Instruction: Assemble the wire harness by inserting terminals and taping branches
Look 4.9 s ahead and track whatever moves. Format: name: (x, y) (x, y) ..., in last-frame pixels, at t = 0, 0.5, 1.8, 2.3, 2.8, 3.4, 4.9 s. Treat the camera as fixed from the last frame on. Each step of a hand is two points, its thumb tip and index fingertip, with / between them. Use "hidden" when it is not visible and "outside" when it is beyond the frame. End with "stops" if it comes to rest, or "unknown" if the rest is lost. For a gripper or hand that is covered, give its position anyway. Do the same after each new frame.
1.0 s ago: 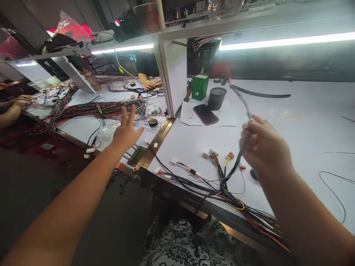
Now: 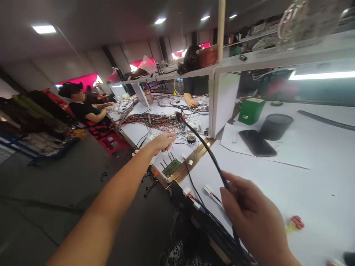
black wire harness with colored wires and connectors: (236, 236) (180, 201) (188, 209) (187, 211) (275, 254) (289, 259) (285, 259)
left hand: (176, 138)/(176, 136) (156, 144)/(158, 144) (166, 162)/(166, 151) (165, 164)/(165, 154) (220, 225)/(225, 212) (287, 255)/(298, 261) outside/(246, 265)
right hand: (224, 189)/(222, 176) (186, 206)/(177, 202) unknown

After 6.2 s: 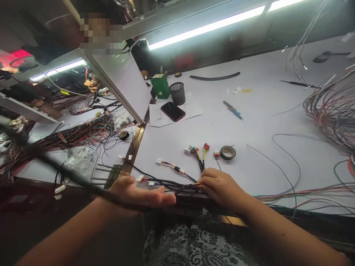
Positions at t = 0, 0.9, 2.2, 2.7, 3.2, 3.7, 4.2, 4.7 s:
black wire harness with colored wires and connectors: (194, 188) (186, 183) (181, 194) (172, 181) (173, 185) (170, 194) (171, 190) (172, 188)
right hand: (201, 184)/(199, 187) (189, 183)/(182, 178) (190, 197)/(186, 197) (179, 182)/(178, 182) (179, 181)/(177, 182) (181, 188)/(176, 185) (180, 189)/(174, 183) (169, 166)/(173, 158)

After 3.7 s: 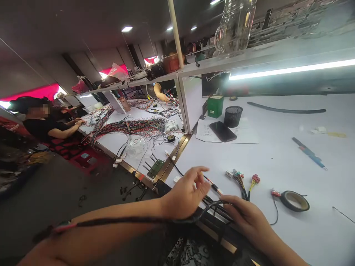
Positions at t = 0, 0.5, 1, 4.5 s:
black wire harness with colored wires and connectors: (216, 205) (217, 202) (223, 199) (227, 202)
thin strip of black tape: hidden hidden (225, 172) (263, 163)
left hand: (209, 185)/(209, 172) (213, 214)/(210, 216) (212, 205)/(223, 192) (236, 171)/(231, 178)
right hand: (226, 206)/(219, 201) (225, 206)/(218, 197) (224, 178)/(226, 172) (293, 164)/(289, 158)

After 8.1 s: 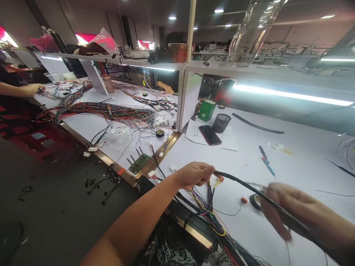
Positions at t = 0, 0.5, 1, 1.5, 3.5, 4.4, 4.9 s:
black wire harness with colored wires and connectors: (209, 199) (209, 203) (211, 201) (213, 205) (219, 204) (223, 207) (221, 207)
thin strip of black tape: hidden (236, 183) (239, 196) (272, 174) (279, 186) (237, 171) (241, 176)
left hand: (216, 168)/(219, 178) (218, 172)/(214, 178) (213, 162)/(214, 174) (220, 184)/(224, 183) (222, 188)/(225, 191) (212, 157)/(213, 168) (205, 159)/(206, 169)

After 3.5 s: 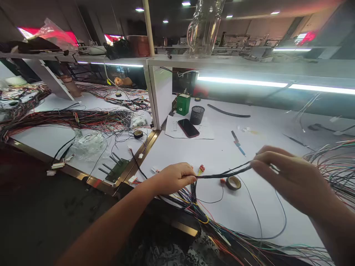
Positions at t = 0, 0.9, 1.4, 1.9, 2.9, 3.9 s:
black wire harness with colored wires and connectors: (194, 195) (195, 197) (195, 197) (198, 197) (197, 195) (214, 220)
thin strip of black tape: (239, 166) (205, 160) (212, 163) hidden hidden (220, 188)
left hand: (197, 179)/(200, 180) (181, 151)/(185, 161) (176, 155)/(181, 163) (185, 164)/(191, 164) (199, 179)/(194, 188) (237, 210)/(227, 183)
right hand: (256, 162)/(257, 172) (238, 175)/(232, 177) (243, 174)/(239, 182) unknown

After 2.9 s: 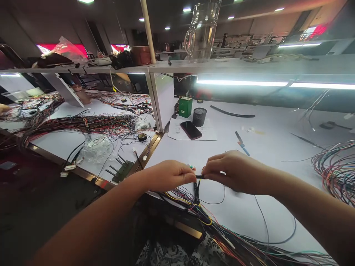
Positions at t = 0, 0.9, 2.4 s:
black wire harness with colored wires and connectors: (196, 195) (212, 218) (197, 200)
thin strip of black tape: hidden (218, 187) (254, 183)
left hand: (197, 179)/(194, 188) (232, 208)/(224, 183) (183, 181)/(186, 183)
right hand: (207, 176)/(204, 181) (219, 178)/(217, 181) (262, 183)/(256, 185)

